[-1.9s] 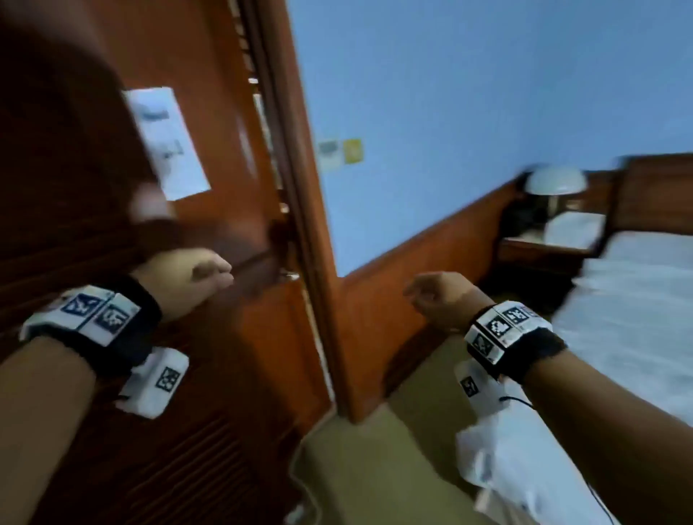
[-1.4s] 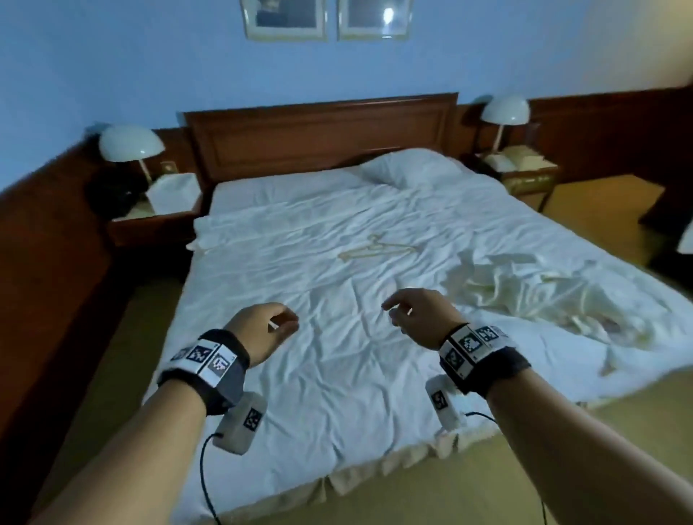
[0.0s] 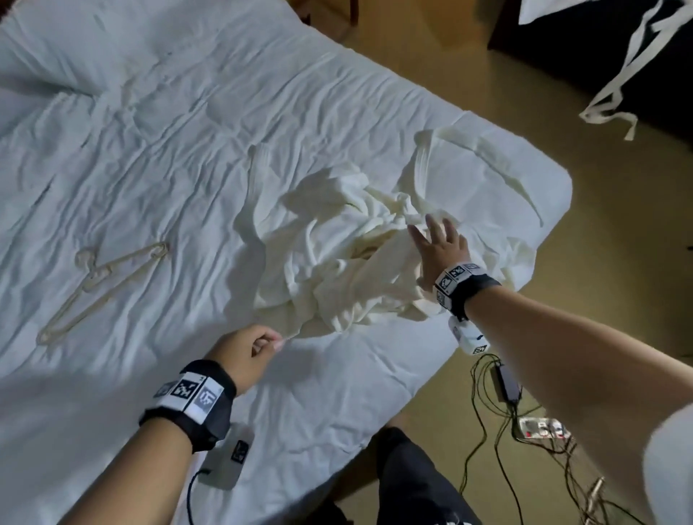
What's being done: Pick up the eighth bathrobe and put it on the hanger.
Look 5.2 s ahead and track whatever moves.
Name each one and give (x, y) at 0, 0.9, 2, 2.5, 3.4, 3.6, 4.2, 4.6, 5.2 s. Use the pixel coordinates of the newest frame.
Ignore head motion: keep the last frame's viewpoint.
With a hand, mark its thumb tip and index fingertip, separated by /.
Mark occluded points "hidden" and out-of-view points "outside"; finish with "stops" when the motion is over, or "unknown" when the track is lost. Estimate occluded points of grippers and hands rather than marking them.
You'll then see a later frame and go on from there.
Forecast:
white bathrobe with red logo: (374, 249) (304, 342) (117, 461) (109, 474) (57, 513) (19, 516) outside (81, 428) (47, 405)
left hand: (276, 344)/(280, 343) (196, 447)/(185, 459) outside outside outside outside outside outside outside
right hand: (420, 280)/(414, 228) (269, 437)/(265, 408) (157, 507)/(149, 463) (162, 454)/(165, 427) (64, 375)/(94, 350) (58, 346)/(91, 328) outside (51, 354)/(68, 341) (157, 299)/(150, 279)

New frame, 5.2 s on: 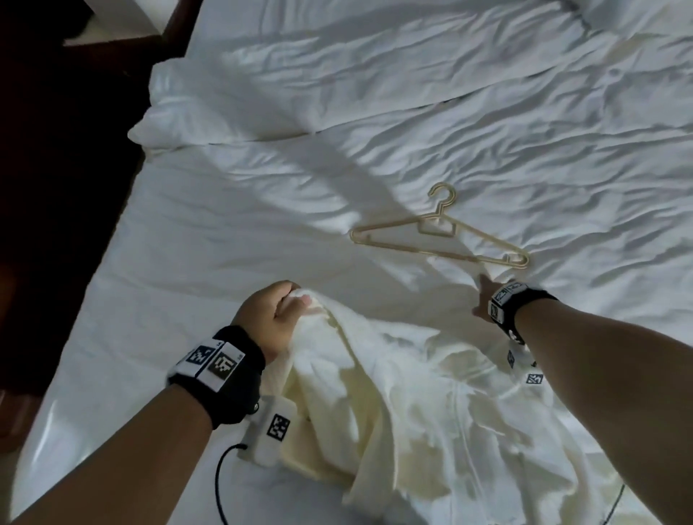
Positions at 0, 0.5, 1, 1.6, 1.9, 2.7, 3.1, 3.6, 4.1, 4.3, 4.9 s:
white bathrobe with red logo: (417, 417) (432, 432) (432, 445) outside outside outside outside outside outside outside outside
beige plastic hanger: (436, 234) (439, 246) (487, 215) (458, 431) (456, 459) (323, 504) outside (287, 516) outside outside outside
left hand: (308, 297)/(298, 310) (310, 300)/(298, 300) (301, 321)/(333, 309) (198, 414)/(243, 373) (183, 442)/(229, 402) outside outside outside outside outside outside
right hand: (479, 312)/(483, 279) (482, 298)/(475, 290) (553, 275)/(567, 305) outside outside outside outside outside outside outside outside

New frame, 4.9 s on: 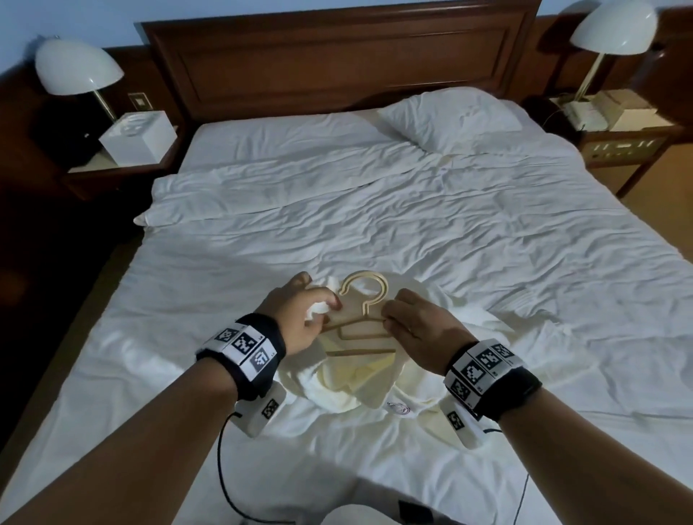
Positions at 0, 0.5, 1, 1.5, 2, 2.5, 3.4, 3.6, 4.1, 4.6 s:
white bathrobe with red logo: (390, 368) (398, 368) (389, 364) (388, 355) (386, 351) (382, 354) (387, 353) (385, 353) (391, 361) (389, 366)
beige plastic hanger: (362, 330) (366, 333) (363, 321) (358, 316) (363, 305) (366, 318) (361, 319) (363, 327) (366, 337) (361, 324)
left hand: (323, 316)/(339, 306) (340, 287)/(351, 288) (331, 290)/(337, 278) (345, 275)/(337, 271) (342, 276)/(347, 273) (338, 296)/(347, 287) (350, 292)/(353, 278) (350, 293)/(353, 286) (354, 302)/(349, 311) (346, 282)/(342, 282)
right hand: (387, 320)/(385, 321) (387, 323)/(384, 322) (382, 304)/(378, 306) (372, 308)/(373, 296) (376, 267)/(375, 270) (376, 272)/(377, 277) (371, 287)/(368, 279) (368, 290)/(369, 291) (375, 298)/(376, 306) (377, 309)/(368, 278)

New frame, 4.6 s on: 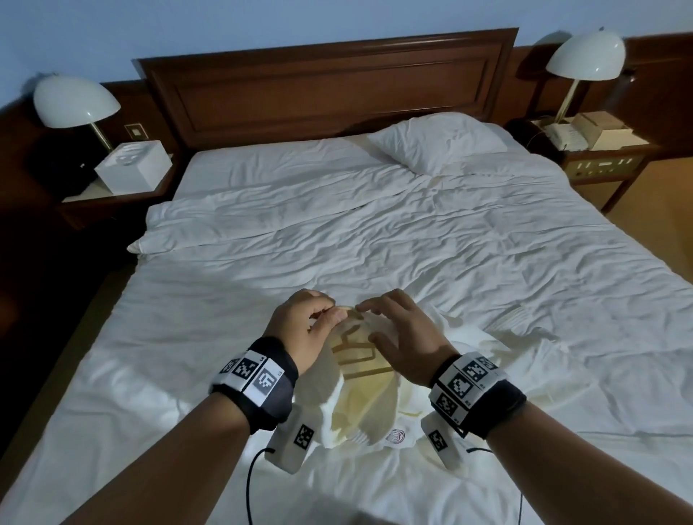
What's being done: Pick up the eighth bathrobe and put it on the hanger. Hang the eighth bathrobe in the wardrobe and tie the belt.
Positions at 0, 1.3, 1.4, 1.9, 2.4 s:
white bathrobe with red logo: (384, 395) (402, 408) (327, 433) hidden hidden
beige plastic hanger: (355, 352) (336, 331) (224, 353) hidden hidden
left hand: (339, 310)/(335, 310) (257, 376)/(228, 382) (122, 424)/(107, 425) unknown
right hand: (371, 336)/(360, 305) (385, 319)/(409, 311) (287, 306)/(314, 309) unknown

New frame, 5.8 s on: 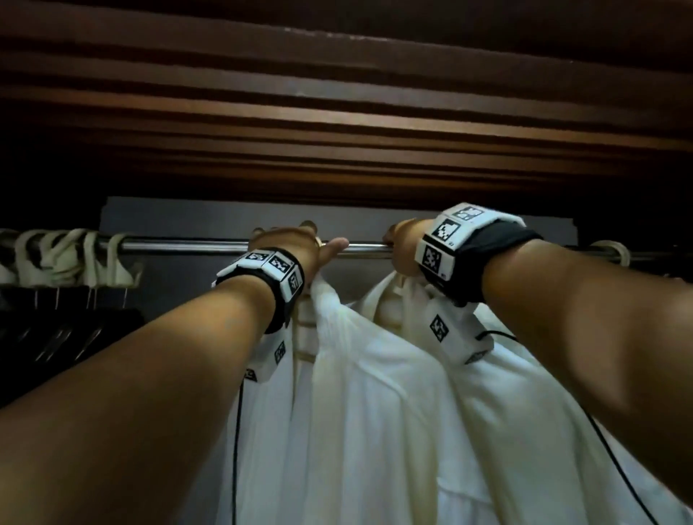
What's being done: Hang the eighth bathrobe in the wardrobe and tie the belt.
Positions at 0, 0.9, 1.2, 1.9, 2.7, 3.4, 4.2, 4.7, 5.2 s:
white bathrobe with red logo: (346, 411) (321, 432) (329, 428) (325, 499) outside outside outside outside outside
left hand: (345, 239)/(309, 247) (269, 298)/(264, 301) (273, 294)/(278, 301) (275, 485)/(265, 422) outside outside outside outside outside
right hand: (391, 261)/(386, 244) (315, 356)/(337, 302) (338, 341)/(335, 300) outside/(352, 461) outside outside outside outside outside

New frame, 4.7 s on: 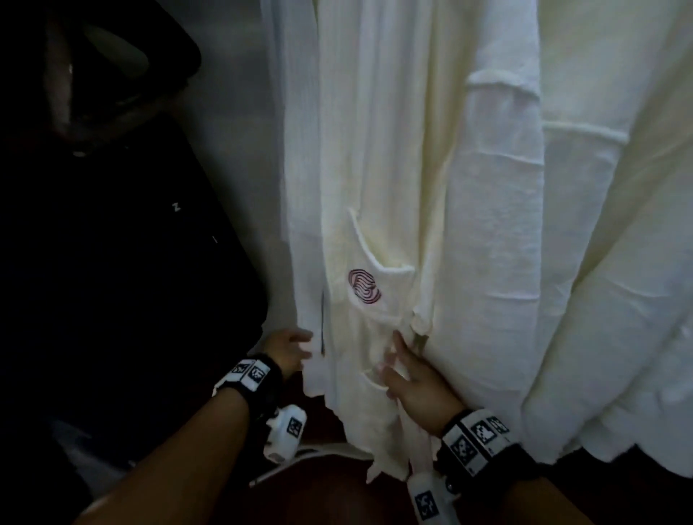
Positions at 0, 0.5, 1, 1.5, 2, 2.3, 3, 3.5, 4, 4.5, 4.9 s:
white bathrobe with red logo: (390, 227) (416, 225) (390, 233) (399, 236) (395, 230) (369, 249) stops
white bathrobe belt: (412, 417) (385, 371) (365, 336) (388, 345) (262, 291) (234, 285) (448, 499) outside outside (218, 522) outside
left hand: (303, 349)/(308, 337) (311, 275)/(299, 255) (326, 319)/(321, 322) (316, 312)/(323, 293) (260, 294)/(261, 295) (228, 287)/(233, 274) (236, 379)/(243, 375) (279, 468)/(297, 443) (282, 473)/outside (259, 450)/(291, 421) (276, 465)/(244, 485)
right hand: (368, 363)/(384, 332) (372, 326)/(359, 343) (322, 337)/(329, 331) (359, 360)/(358, 353) (380, 369)/(394, 368) (439, 373)/(450, 363) (444, 506)/(440, 510) outside outside outside outside

